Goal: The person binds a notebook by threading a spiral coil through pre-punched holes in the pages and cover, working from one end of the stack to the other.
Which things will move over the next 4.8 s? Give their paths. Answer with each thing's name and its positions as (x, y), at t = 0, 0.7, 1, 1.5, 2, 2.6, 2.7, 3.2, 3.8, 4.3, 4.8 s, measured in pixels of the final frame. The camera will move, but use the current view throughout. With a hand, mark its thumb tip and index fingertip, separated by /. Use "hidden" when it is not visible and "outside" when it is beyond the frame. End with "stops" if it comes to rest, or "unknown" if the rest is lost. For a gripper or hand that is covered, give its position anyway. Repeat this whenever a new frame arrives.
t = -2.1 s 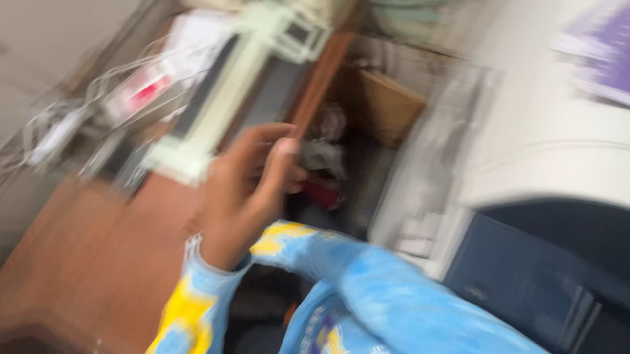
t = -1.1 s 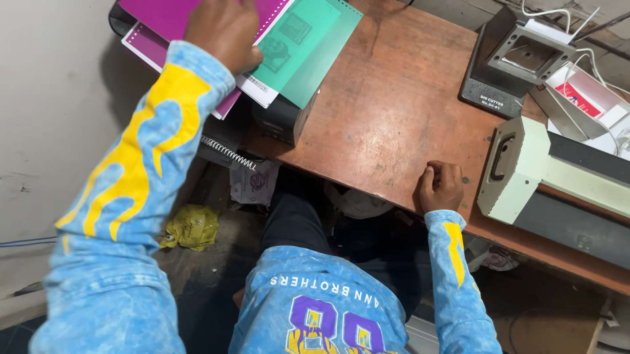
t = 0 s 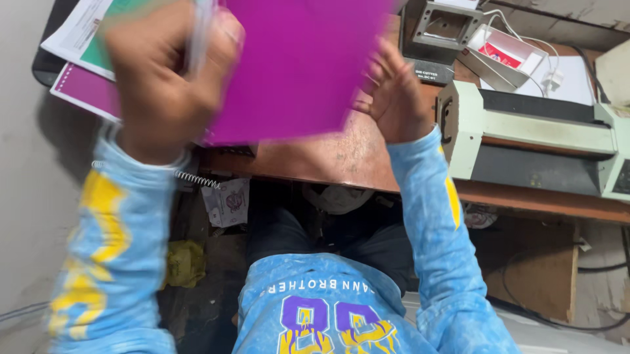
magenta-covered punched notebook: (290, 64) (401, 85) (394, 109) (392, 110) (377, 132) (382, 128) (393, 114) (379, 121) (352, 150) (336, 146) (336, 141)
white spiral binding coil: (183, 176) (183, 176) (183, 176) (183, 176) (183, 176) (183, 176) (183, 176) (183, 176) (183, 176) (162, 160) (300, 185)
left hand: (230, 41)/(217, 73) (352, 97)/(353, 89) (360, 119)/(356, 112) (350, 129)/(348, 124) (326, 140)/(330, 128) (341, 137)/(336, 114) (344, 130)/(340, 117) (345, 126)/(340, 119) (281, 185)/(288, 193) (214, 171)/(230, 178) (347, 223)/(346, 230)
right hand: (398, 72)/(371, 43) (406, 115)/(415, 99) (379, 131)/(392, 115) (374, 136)/(388, 123) (411, 105)/(433, 63) (431, 129)/(435, 119) (441, 122)/(446, 111) (402, 140)/(412, 126) (380, 154)/(382, 139) (387, 131)/(390, 141) (354, 169)/(342, 175)

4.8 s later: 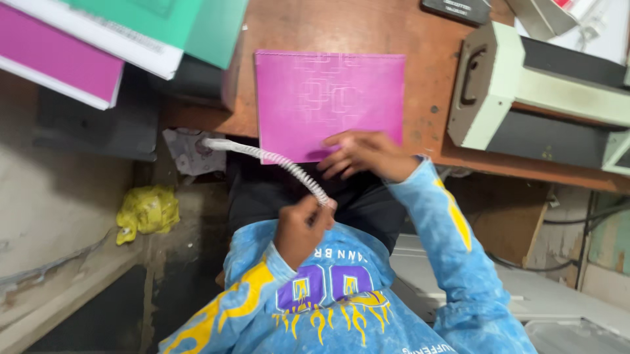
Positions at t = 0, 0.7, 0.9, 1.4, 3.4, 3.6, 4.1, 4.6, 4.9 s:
white spiral binding coil: (276, 159) (354, 153) (365, 147) (346, 162) (306, 124) (348, 133) (411, 82) (448, 129) (449, 128)
left hand: (333, 204)/(329, 208) (368, 220)/(353, 228) (360, 199)/(350, 185) (303, 140)/(298, 120) (15, 134)/(4, 132) (266, 117)/(261, 109) (399, 78)/(397, 70) (384, 93)/(370, 53) (383, 95)/(368, 64)
right hand: (348, 140)/(330, 140) (347, 152)/(345, 179) (349, 151)/(347, 170) (332, 180)/(337, 179) (535, 105)/(531, 98) (439, 111)/(434, 94) (401, 83)/(401, 67) (396, 95)/(406, 83) (396, 95)/(408, 80)

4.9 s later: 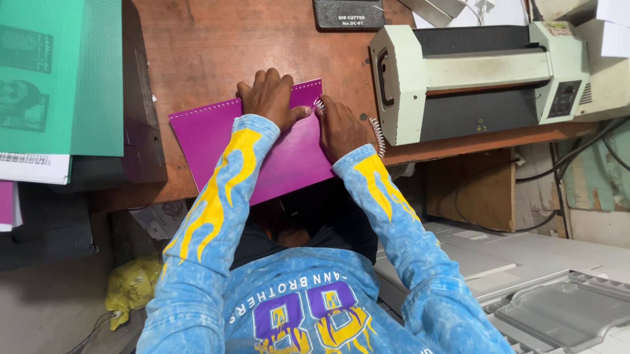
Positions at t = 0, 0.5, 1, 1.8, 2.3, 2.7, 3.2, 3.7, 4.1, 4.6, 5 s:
magenta-covered punched notebook: (254, 146) (253, 163) (252, 163) (248, 166) stops
white spiral binding coil: (376, 128) (349, 139) (344, 103) (357, 144) (356, 141) (348, 139) stops
left hand: (310, 114)/(287, 91) (305, 125)/(294, 98) (303, 129)/(298, 99) (313, 122)/(306, 104) (314, 120)/(310, 111) stops
right hand: (318, 112)/(324, 96) (330, 105)/(331, 97) (324, 96)/(325, 93) (323, 107)/(321, 99) (322, 107)/(319, 105) (321, 115)/(321, 107) (322, 107)/(322, 113) (319, 105)/(317, 103) (324, 100)/(323, 108) (319, 110)/(324, 104) (322, 114)/(326, 104)

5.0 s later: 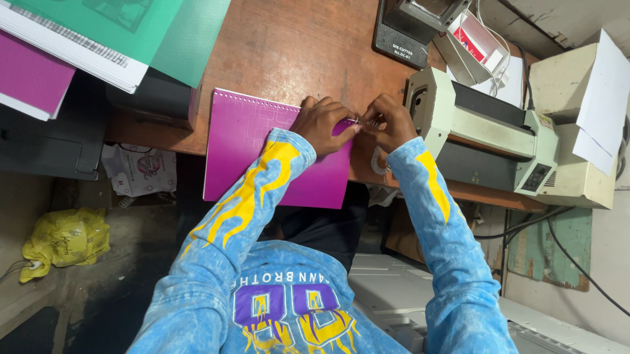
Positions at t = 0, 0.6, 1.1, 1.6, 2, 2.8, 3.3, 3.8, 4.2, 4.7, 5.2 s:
white spiral binding coil: (376, 157) (376, 159) (374, 157) (377, 160) (377, 163) (376, 157) (372, 160) (372, 160) (373, 161) (369, 168) (369, 168)
right hand: (358, 130)/(366, 122) (360, 121)/(360, 122) (356, 125)/(360, 119) (360, 118)/(361, 123) (360, 118)/(364, 119) (358, 125)/(360, 118) stops

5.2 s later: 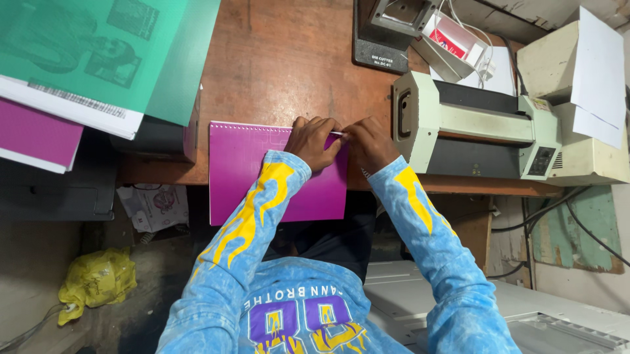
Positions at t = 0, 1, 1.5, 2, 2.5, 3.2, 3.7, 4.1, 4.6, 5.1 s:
magenta-covered punched notebook: (279, 175) (278, 177) (274, 176) (276, 179) (275, 178) (315, 163) (298, 128) (305, 140) (284, 163) (279, 176)
white spiral binding coil: (364, 172) (370, 173) (387, 138) (385, 139) (388, 140) (410, 143) (385, 141) (388, 146) (361, 136) (362, 154)
left hand: (341, 142)/(337, 133) (342, 147)/(340, 135) (339, 149)/(334, 142) (340, 146)/(335, 143) (344, 156)/(334, 145) (272, 157)/(211, 112) (252, 146)/(246, 129) (259, 154)/(250, 141) (343, 130)/(334, 110) (334, 140)/(327, 134)
right hand: (347, 134)/(347, 129) (350, 139)/(350, 136) (347, 144)/(346, 138) (347, 144)/(345, 141) (345, 143)/(343, 142) (371, 151)/(372, 140) (348, 138)/(351, 127) (348, 149)/(350, 137) (329, 162)/(329, 144) (356, 133)/(353, 123)

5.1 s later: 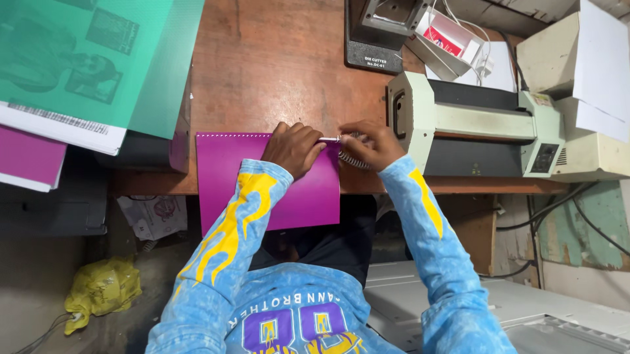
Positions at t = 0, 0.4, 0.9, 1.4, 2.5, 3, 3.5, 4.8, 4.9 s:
white spiral binding coil: (352, 161) (365, 190) (364, 185) (368, 182) (372, 171) (353, 141) (354, 141) (339, 148) (349, 147)
left hand: (324, 147)/(317, 142) (325, 148)/(321, 139) (323, 149)/(326, 136) (332, 146)/(329, 140) (332, 149)/(330, 139) (328, 150)/(329, 120) (329, 150)/(329, 122) outside (426, 289)/(458, 274)
right hand: (345, 140)/(343, 130) (337, 143)/(337, 137) (336, 144)/(337, 137) (341, 142)/(338, 136) (340, 147)/(342, 139) (338, 141)/(337, 136) (336, 138)/(337, 136) (329, 148)/(335, 142) (334, 146)/(338, 140)

